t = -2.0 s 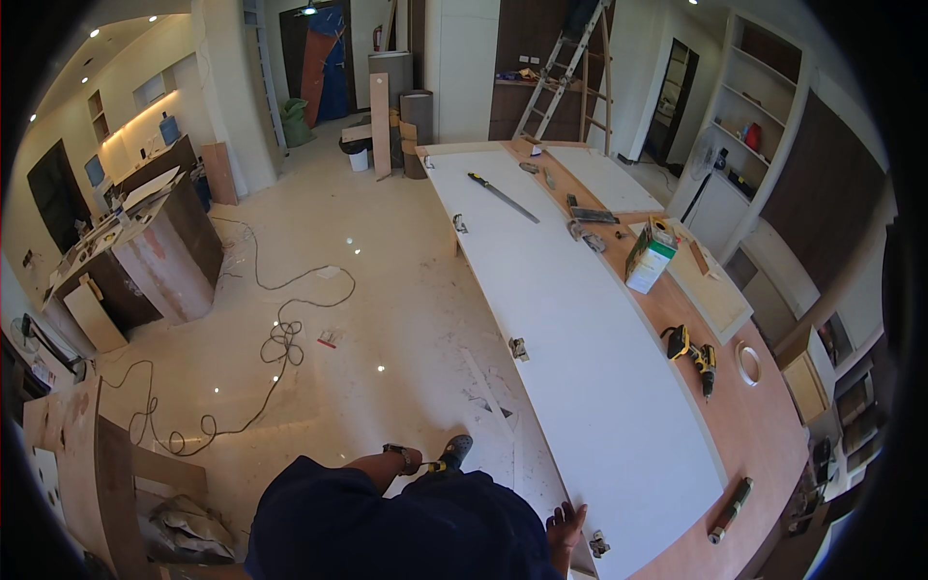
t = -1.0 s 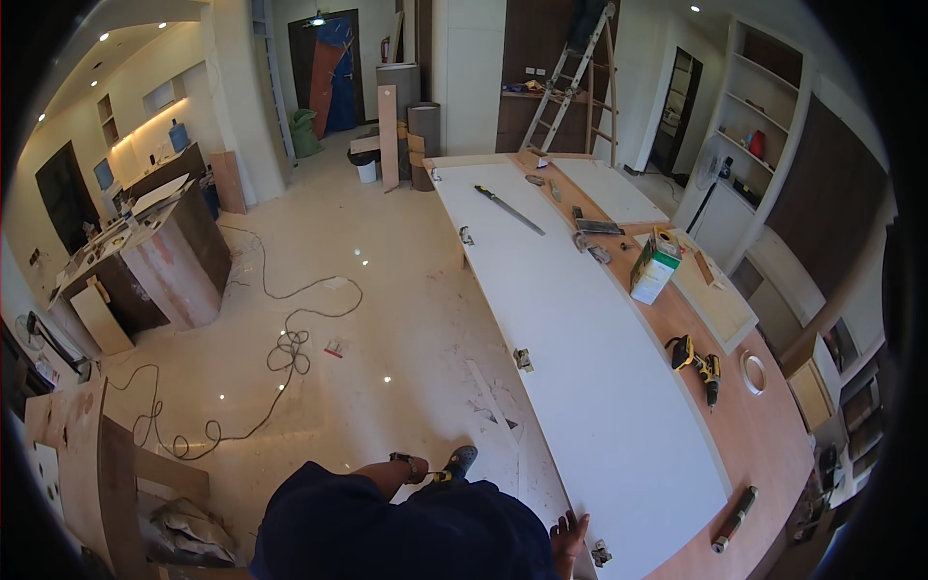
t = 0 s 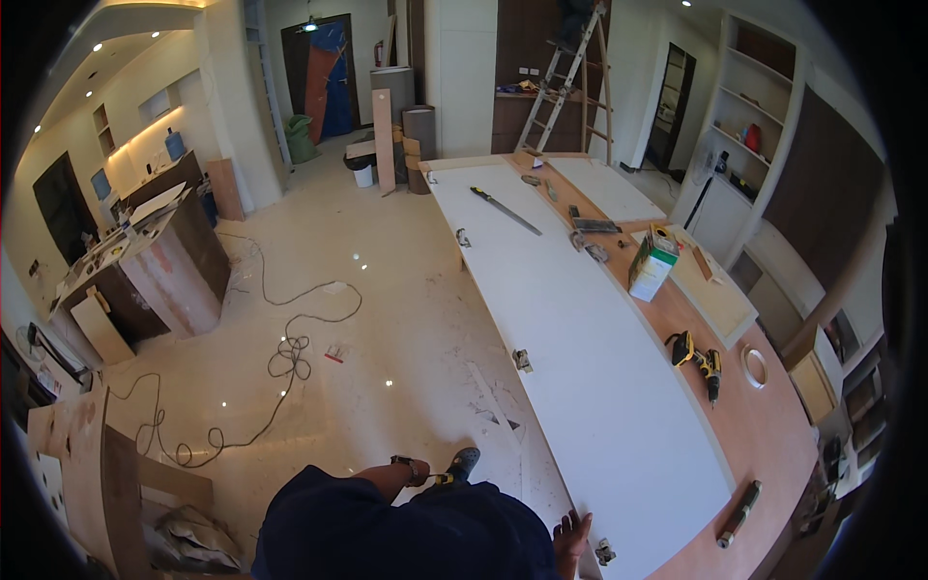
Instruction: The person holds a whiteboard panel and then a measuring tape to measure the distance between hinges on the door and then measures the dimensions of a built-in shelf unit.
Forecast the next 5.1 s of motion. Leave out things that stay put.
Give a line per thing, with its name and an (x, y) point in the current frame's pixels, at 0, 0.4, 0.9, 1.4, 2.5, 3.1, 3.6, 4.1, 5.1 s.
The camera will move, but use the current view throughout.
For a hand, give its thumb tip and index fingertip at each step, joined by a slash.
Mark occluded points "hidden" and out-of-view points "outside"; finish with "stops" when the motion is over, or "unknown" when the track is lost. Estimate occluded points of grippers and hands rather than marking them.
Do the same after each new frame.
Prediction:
yellow tape measure: (442, 477) (440, 476) (439, 478) (438, 477) (438, 476) (440, 477) (440, 477) (442, 477) (495, 489)
left hand: (408, 482)/(411, 478) (406, 482)/(408, 478) (407, 481)/(407, 477) (406, 481)/(406, 478) (403, 480)/(405, 476) (405, 480)/(405, 476) (405, 481)/(406, 477) (415, 481)/(408, 477) (468, 478)/(458, 476)
right hand: (593, 514)/(575, 508) (591, 515)/(581, 509) (591, 514)/(580, 508) (593, 514)/(574, 509) (592, 514)/(571, 510) (591, 515)/(571, 510) (591, 513)/(569, 508) (588, 518)/(576, 512) (561, 510)/(547, 508)

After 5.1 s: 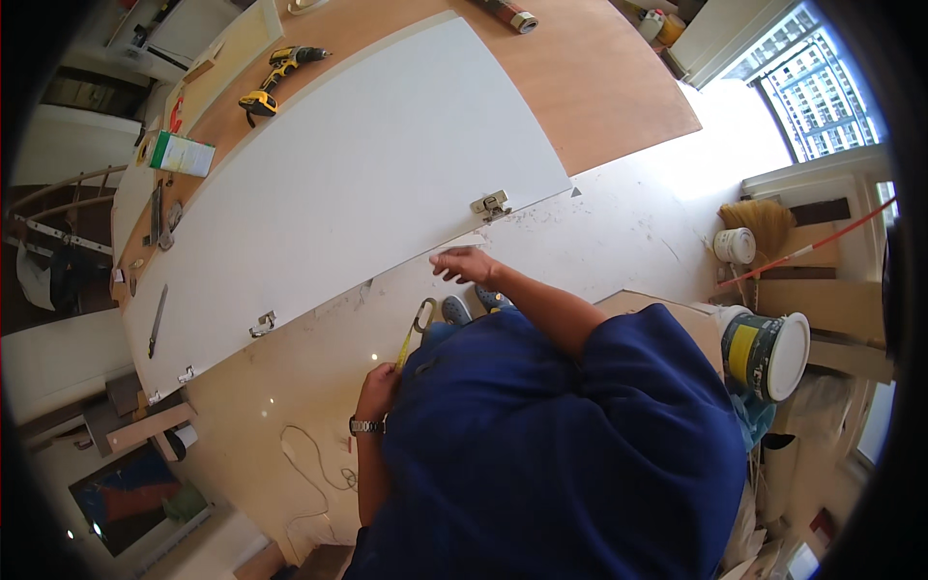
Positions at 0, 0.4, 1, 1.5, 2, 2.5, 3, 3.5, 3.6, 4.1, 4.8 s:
yellow tape measure: (413, 331) (430, 307) (422, 299) (413, 291) (462, 257) (470, 249) (400, 251) (431, 217) (444, 211) (464, 192) (467, 198)
left hand: (401, 368)/(402, 375) (415, 336)/(408, 346) (425, 342)/(424, 333) (358, 312)/(370, 298) (450, 288)/(446, 292) (445, 267)/(439, 270) (390, 246)/(373, 256) (432, 215)/(409, 201) (451, 209)/(429, 193) (468, 187)/(452, 174) (475, 198)/(454, 182)
right hand: (432, 257)/(434, 267) (450, 322)/(442, 289) (438, 328)/(438, 323) (426, 300)/(427, 298) (476, 239)/(465, 241) (536, 246)/(529, 243) (595, 372)/(623, 377) (610, 370)/(634, 375) stops

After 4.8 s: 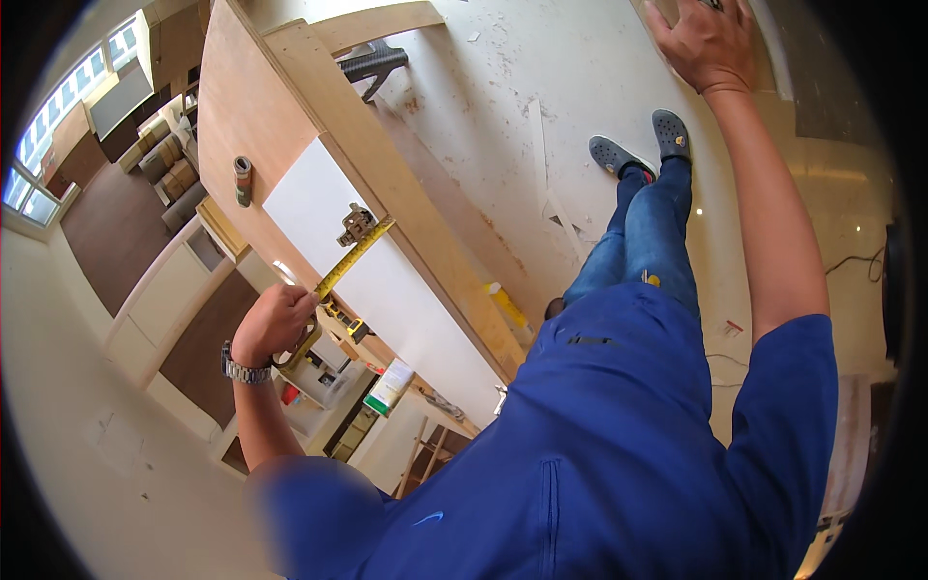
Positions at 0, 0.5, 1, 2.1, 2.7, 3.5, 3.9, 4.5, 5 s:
yellow tape measure: (320, 294) (320, 293) (319, 293) (320, 293) (320, 294) (337, 302) (358, 311) (337, 297) (326, 296)
left hand: (315, 293)/(302, 316) (313, 292)/(303, 314) (311, 293)/(301, 313) (311, 293)/(301, 318) (313, 295)/(303, 320) (328, 306)/(325, 328) (348, 321)/(354, 337) (327, 300)/(327, 309) (314, 297)/(311, 307)

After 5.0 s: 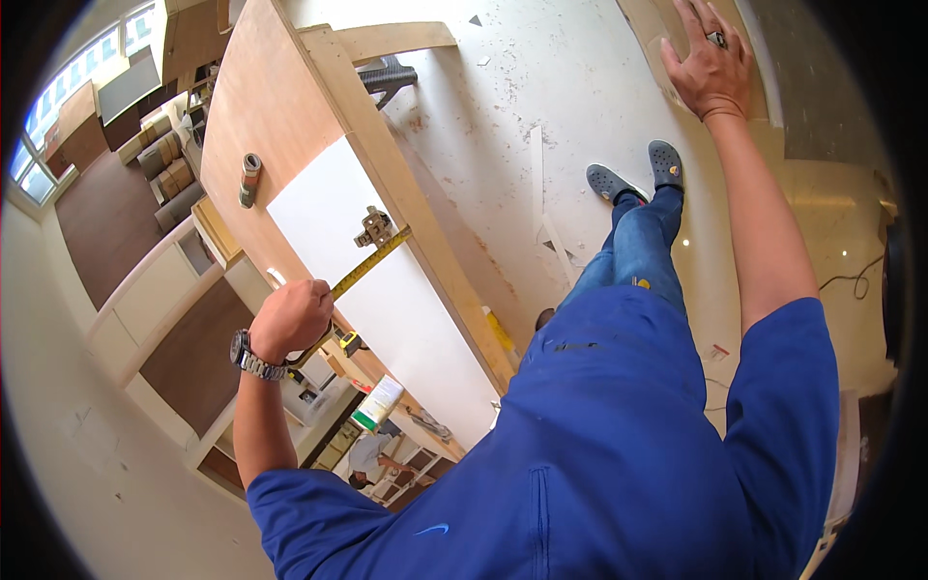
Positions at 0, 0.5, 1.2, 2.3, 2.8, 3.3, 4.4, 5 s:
yellow tape measure: (338, 294) (336, 295) (334, 296) (582, 375) (674, 372) (673, 391) (684, 407) (708, 383)
left hand: (326, 293)/(321, 304) (325, 296)/(321, 307) (327, 295)/(322, 307) (586, 394)/(595, 403) (690, 387)/(697, 392) (685, 395)/(698, 398) (688, 409)/(699, 402) (709, 384)/(720, 378)
right hand: (675, 43)/(687, 3) (672, 43)/(686, 3) (671, 42)/(685, 3) (668, 31)/outside (658, 10)/outside (603, 199)/(598, 199) (594, 391)/(592, 383) (623, 442)/(623, 432)

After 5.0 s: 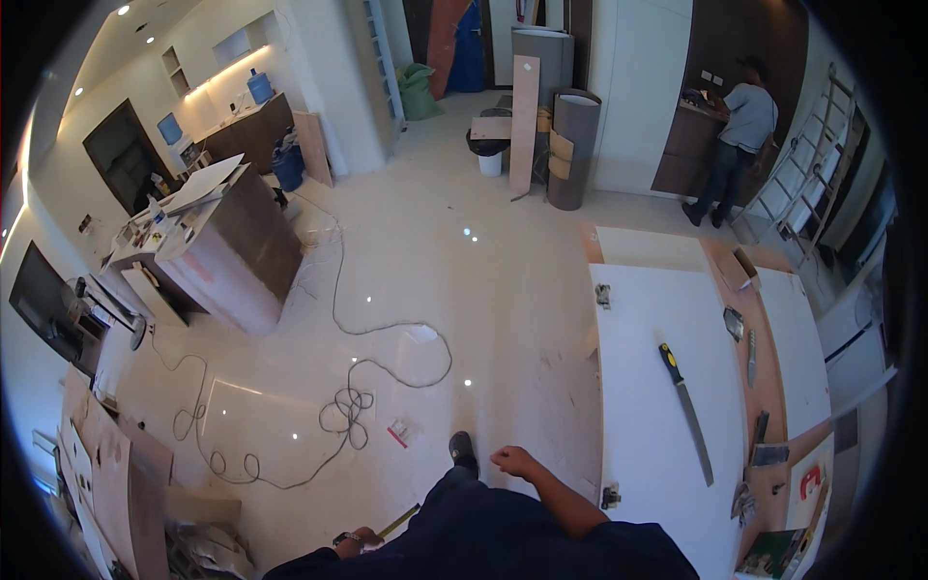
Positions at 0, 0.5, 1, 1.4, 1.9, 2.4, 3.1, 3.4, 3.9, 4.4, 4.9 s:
yellow tape measure: (386, 529) (418, 356) (404, 335) (411, 311) (405, 177) (386, 205) (390, 124) (392, 147) (407, 117) (414, 102) (409, 117)
left hand: (383, 538)/(373, 540) (415, 367)/(408, 368) (402, 343)/(395, 351) (411, 315)/(407, 327) (403, 181)/(399, 186) (387, 207)/(386, 212) (388, 125)/(385, 129) (391, 147)/(387, 152) (405, 117)/(402, 122) (411, 103)/(408, 107) (409, 117)/(404, 121)
right hand: (490, 452)/(494, 455) (542, 394)/(544, 395) (530, 276)/(533, 279) (521, 259)/(521, 258) (503, 203)/(507, 208) (477, 152)/(482, 157) (457, 129)/(461, 133) (465, 135)/(466, 139) (456, 110)/(459, 112) (478, 113)/(480, 114) (451, 98)/(453, 100)

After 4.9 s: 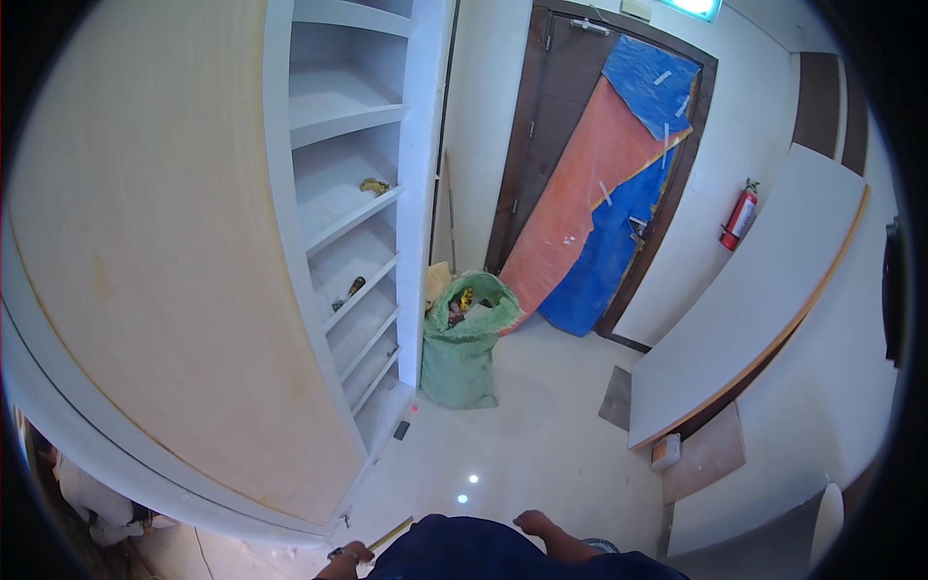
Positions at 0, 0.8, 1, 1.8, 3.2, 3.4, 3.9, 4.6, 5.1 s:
yellow tape measure: (380, 542) (395, 536) (388, 535) (369, 535) (422, 449) (402, 440) (397, 435) (430, 358) (479, 358)
left hand: (375, 555)/(363, 553) (393, 551)/(382, 551) (385, 548)/(376, 548) (366, 551)/(358, 551) (415, 456)/(406, 465) (400, 448)/(389, 458) (399, 452)/(394, 461) (447, 368)/(433, 368) (437, 471)/(431, 476)
right hand: (512, 525)/(514, 523) (507, 509)/(515, 511) (511, 525)/(520, 525) (483, 512)/(490, 512) (517, 467)/(520, 468) (514, 436)/(521, 440) (468, 396)/(472, 404) (425, 366)/(423, 377) (474, 351)/(473, 359)

